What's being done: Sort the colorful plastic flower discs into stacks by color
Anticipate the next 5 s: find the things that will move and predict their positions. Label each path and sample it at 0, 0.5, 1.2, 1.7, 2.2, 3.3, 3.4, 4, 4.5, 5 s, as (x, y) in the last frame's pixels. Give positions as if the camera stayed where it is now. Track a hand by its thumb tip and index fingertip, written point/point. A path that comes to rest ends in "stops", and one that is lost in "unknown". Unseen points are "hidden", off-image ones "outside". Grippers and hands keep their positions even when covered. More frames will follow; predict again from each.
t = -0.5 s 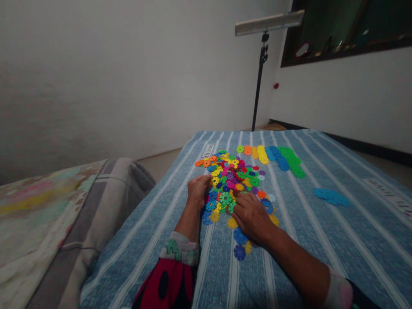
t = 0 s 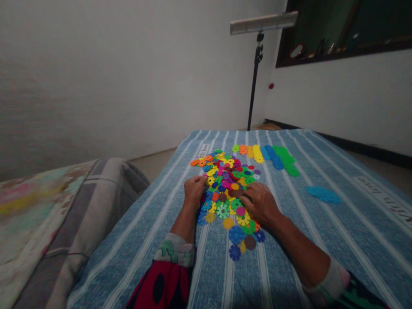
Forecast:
green flower disc: hidden hidden (234, 199) (289, 167) (293, 171) (295, 172) (295, 172) (295, 172) (295, 172) hidden
green flower disc: hidden hidden (247, 223) (247, 223) (247, 223) (247, 223) (247, 223) (247, 223) (253, 206) (297, 172)
right hand: (241, 197)/(242, 200) (232, 206)/(232, 195) (233, 199)/(232, 204) (289, 165)/(284, 166) (296, 167)/(292, 170) (254, 200)/(257, 207) (256, 199)/(258, 206) (244, 234)/(246, 220) (255, 204)/(256, 209) (301, 168)/(299, 171)

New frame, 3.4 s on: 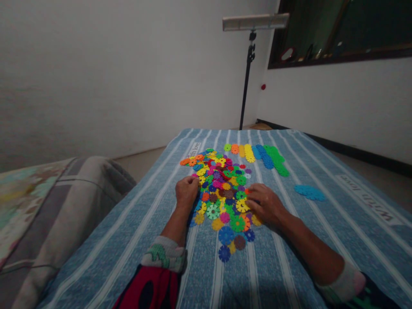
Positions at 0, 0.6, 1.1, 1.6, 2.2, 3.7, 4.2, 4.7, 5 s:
green flower disc: (238, 224) (238, 224) (243, 207) (286, 173) stops
small green flower disc: hidden hidden hidden hidden hidden hidden (291, 158) (284, 158) (282, 159)
right hand: (246, 199)/(248, 206) (234, 236)/(237, 221) (246, 205)/(246, 209) (290, 168)/(288, 171) (283, 171)/(280, 170) (228, 212)/(227, 214) (293, 157)/(290, 159) unknown

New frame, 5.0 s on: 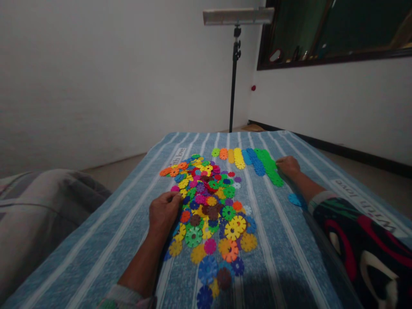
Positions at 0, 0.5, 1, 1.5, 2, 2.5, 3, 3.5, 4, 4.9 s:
green flower disc: (228, 213) (228, 213) (227, 212) (247, 191) (279, 182) (281, 185) (279, 189) (279, 189) (279, 189) hidden
green flower disc: hidden hidden hidden hidden hidden hidden hidden hidden (188, 243) (282, 183)
right hand: (279, 165)/(276, 164) (242, 186)/(241, 188) (227, 218)/(231, 213) (250, 186)/(249, 188) (281, 177)/(280, 178) (277, 177)/(274, 179) (234, 201)/(233, 204) (210, 220)/(210, 224) (196, 240)/(195, 234) (283, 178)/(282, 180)

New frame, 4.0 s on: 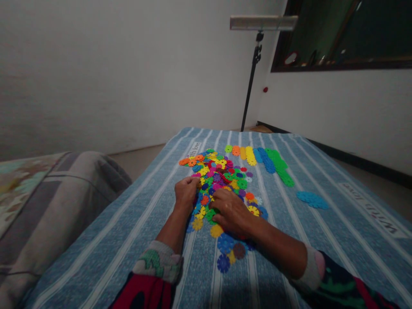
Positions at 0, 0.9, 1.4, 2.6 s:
green flower disc: (211, 215) (290, 180) (288, 181) (291, 183)
right hand: (212, 218)/(212, 214) (291, 176)/(290, 177) (285, 177)/(282, 178) (245, 196)/(244, 201)

